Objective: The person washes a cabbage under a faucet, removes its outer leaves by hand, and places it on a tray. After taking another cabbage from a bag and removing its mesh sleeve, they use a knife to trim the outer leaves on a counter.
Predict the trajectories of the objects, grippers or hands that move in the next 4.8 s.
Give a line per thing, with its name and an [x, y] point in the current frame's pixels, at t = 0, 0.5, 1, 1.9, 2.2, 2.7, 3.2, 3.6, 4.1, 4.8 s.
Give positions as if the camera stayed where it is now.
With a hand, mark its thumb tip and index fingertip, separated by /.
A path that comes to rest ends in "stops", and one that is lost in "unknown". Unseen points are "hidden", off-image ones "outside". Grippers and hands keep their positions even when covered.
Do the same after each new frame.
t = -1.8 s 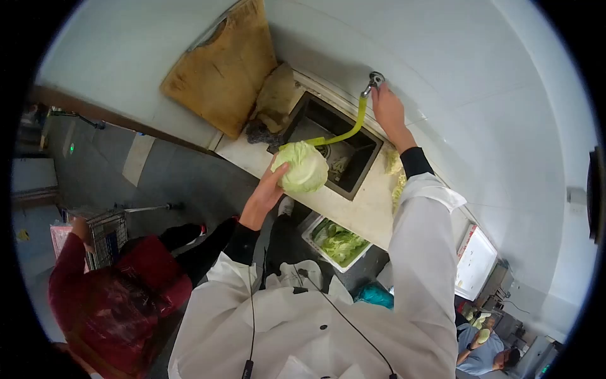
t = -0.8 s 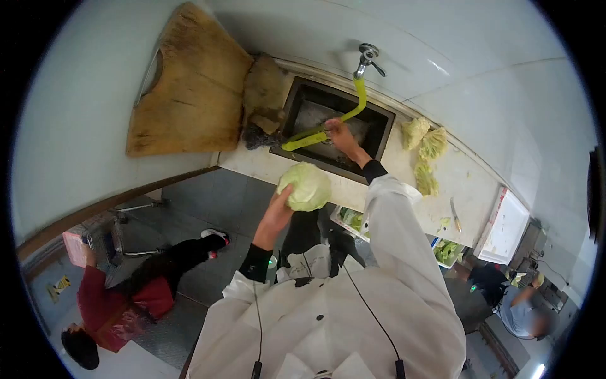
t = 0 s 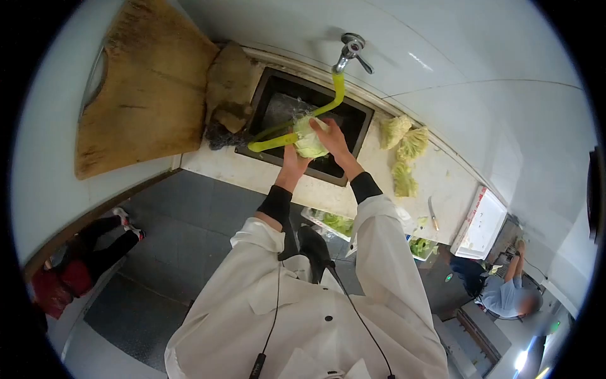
pale peeled cabbage: [311, 137] [320, 153] [355, 182] [393, 334] [418, 320] [453, 281] [486, 246] [493, 224] [492, 229] [492, 229]
left hand: [289, 126]/[307, 120] [297, 138]/[318, 133] [333, 159]/[347, 152] [413, 318]/[420, 299] [420, 323]/[429, 310] [464, 284]/[460, 272] [458, 257]/[451, 249] [468, 255]/[462, 250] [473, 251]/[467, 247] [434, 256]/[430, 252]
right hand: [312, 120]/[321, 119] [366, 62]/[375, 73] [361, 184]/[374, 159] [398, 342]/[398, 331] [420, 323]/[420, 312] [457, 285]/[456, 275] [490, 248]/[485, 241] [498, 224]/[491, 220] [489, 239]/[489, 238] [364, 319]/[361, 318]

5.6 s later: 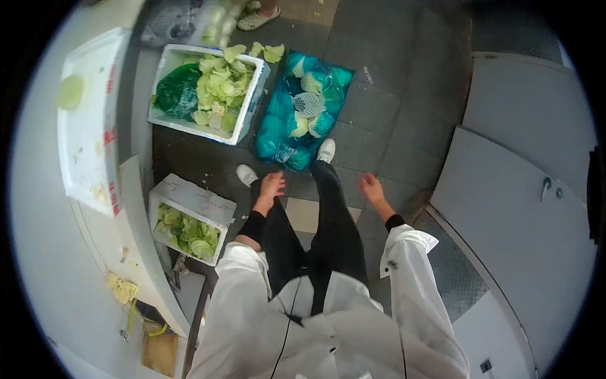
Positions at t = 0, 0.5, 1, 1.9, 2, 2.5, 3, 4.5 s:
green leafy cabbage: [300, 124] [301, 120] [296, 120] [255, 178] [231, 215] [217, 338] [205, 354] [147, 309]
white foam mesh sleeve: hidden [298, 122] [295, 122] [273, 148] [254, 163] [195, 264] [174, 291] hidden
left hand: [282, 169]/[280, 173] [303, 126]/[294, 127] [303, 117]/[283, 120] [228, 176]/[234, 163] [202, 205]/[202, 191] [204, 340]/[197, 334] [205, 369]/[194, 362] [147, 319]/[145, 311]
right hand: [361, 176]/[360, 172] [307, 132]/[307, 136] [306, 121]/[295, 128] [274, 186]/[286, 144] [255, 225]/[253, 179] [197, 343]/[194, 337] [184, 350]/[186, 340] [137, 310]/[138, 294]

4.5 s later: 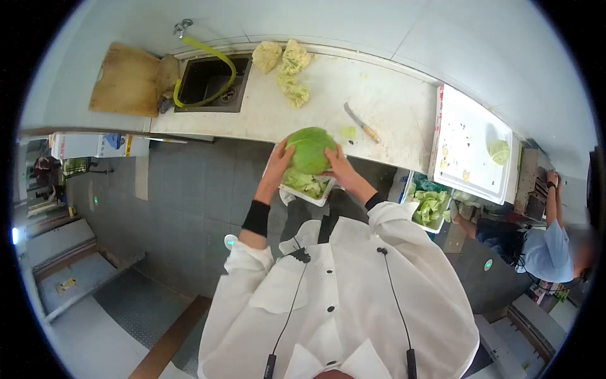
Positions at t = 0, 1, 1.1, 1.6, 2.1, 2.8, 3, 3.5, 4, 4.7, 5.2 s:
green leafy cabbage: [311, 151] [323, 118] stops
yellow rubber hose: [232, 80] [232, 80] [232, 80] [232, 80] [232, 80] [212, 69] [227, 73] stops
left hand: [289, 142]/[291, 133] [240, 145]/[249, 140] [217, 158]/[227, 154] [163, 175]/[170, 172] [163, 125]/[172, 124] [192, 58]/[198, 59] [195, 61]/[199, 63] [204, 70]/[206, 72] [202, 67]/[204, 71] [207, 92]/[203, 89] [205, 99]/[205, 95]
right hand: [326, 145]/[329, 140] [335, 147]/[341, 141] [311, 155]/[313, 152] [198, 98]/[204, 103] [176, 33]/[188, 35] [186, 37]/[196, 36] [201, 59]/[200, 65] [198, 81]/[197, 86] [197, 86]/[197, 84] [219, 86]/[221, 85] [225, 82]/[224, 89]

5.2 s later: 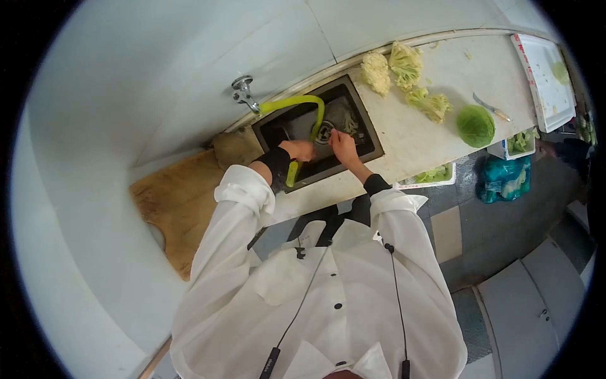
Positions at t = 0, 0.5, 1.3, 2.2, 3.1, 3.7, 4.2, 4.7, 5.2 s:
yellow rubber hose: [320, 116] [320, 116] [295, 130] [300, 127] [320, 116] stops
left hand: [314, 160]/[304, 154] [332, 156]/[318, 160] [283, 112]/[292, 114] [287, 106]/[294, 114] [320, 154]/[313, 156] [315, 149]/[309, 150] [285, 127]/[309, 115] [340, 175]/[329, 190] [377, 196]/[369, 197]
right hand: [330, 129]/[332, 137] [335, 128]/[331, 133] [278, 104]/[287, 103] [272, 95]/[283, 97] [340, 113]/[338, 117] [237, 112]/[258, 105] [303, 147]/[295, 129] [434, 283]/[432, 278] [407, 327]/[401, 317]

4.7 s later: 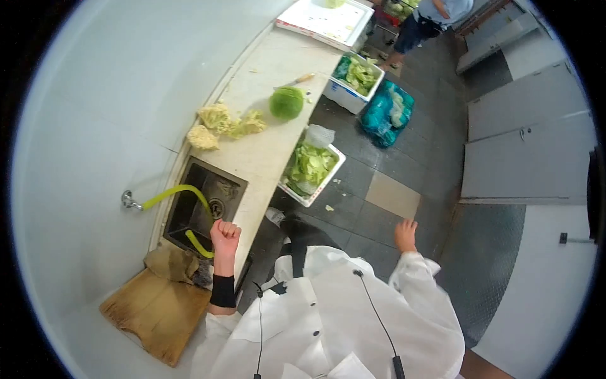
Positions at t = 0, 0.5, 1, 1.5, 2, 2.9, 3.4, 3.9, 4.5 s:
left hand: [218, 214]/[220, 230] [265, 211]/[269, 220] [348, 187]/[342, 201] [366, 152]/[366, 159] [389, 163]/[368, 168] [379, 142]/[376, 148] [386, 161]/[369, 167] [378, 162]/[372, 165] [415, 186]/[411, 185]
right hand: [388, 225]/[384, 225] [426, 279]/[414, 280] [432, 205]/[427, 210] [431, 155]/[429, 159] [402, 148]/[400, 138] [397, 127]/[390, 128] [399, 141]/[396, 126] [396, 134]/[389, 130] [417, 109]/[413, 110]

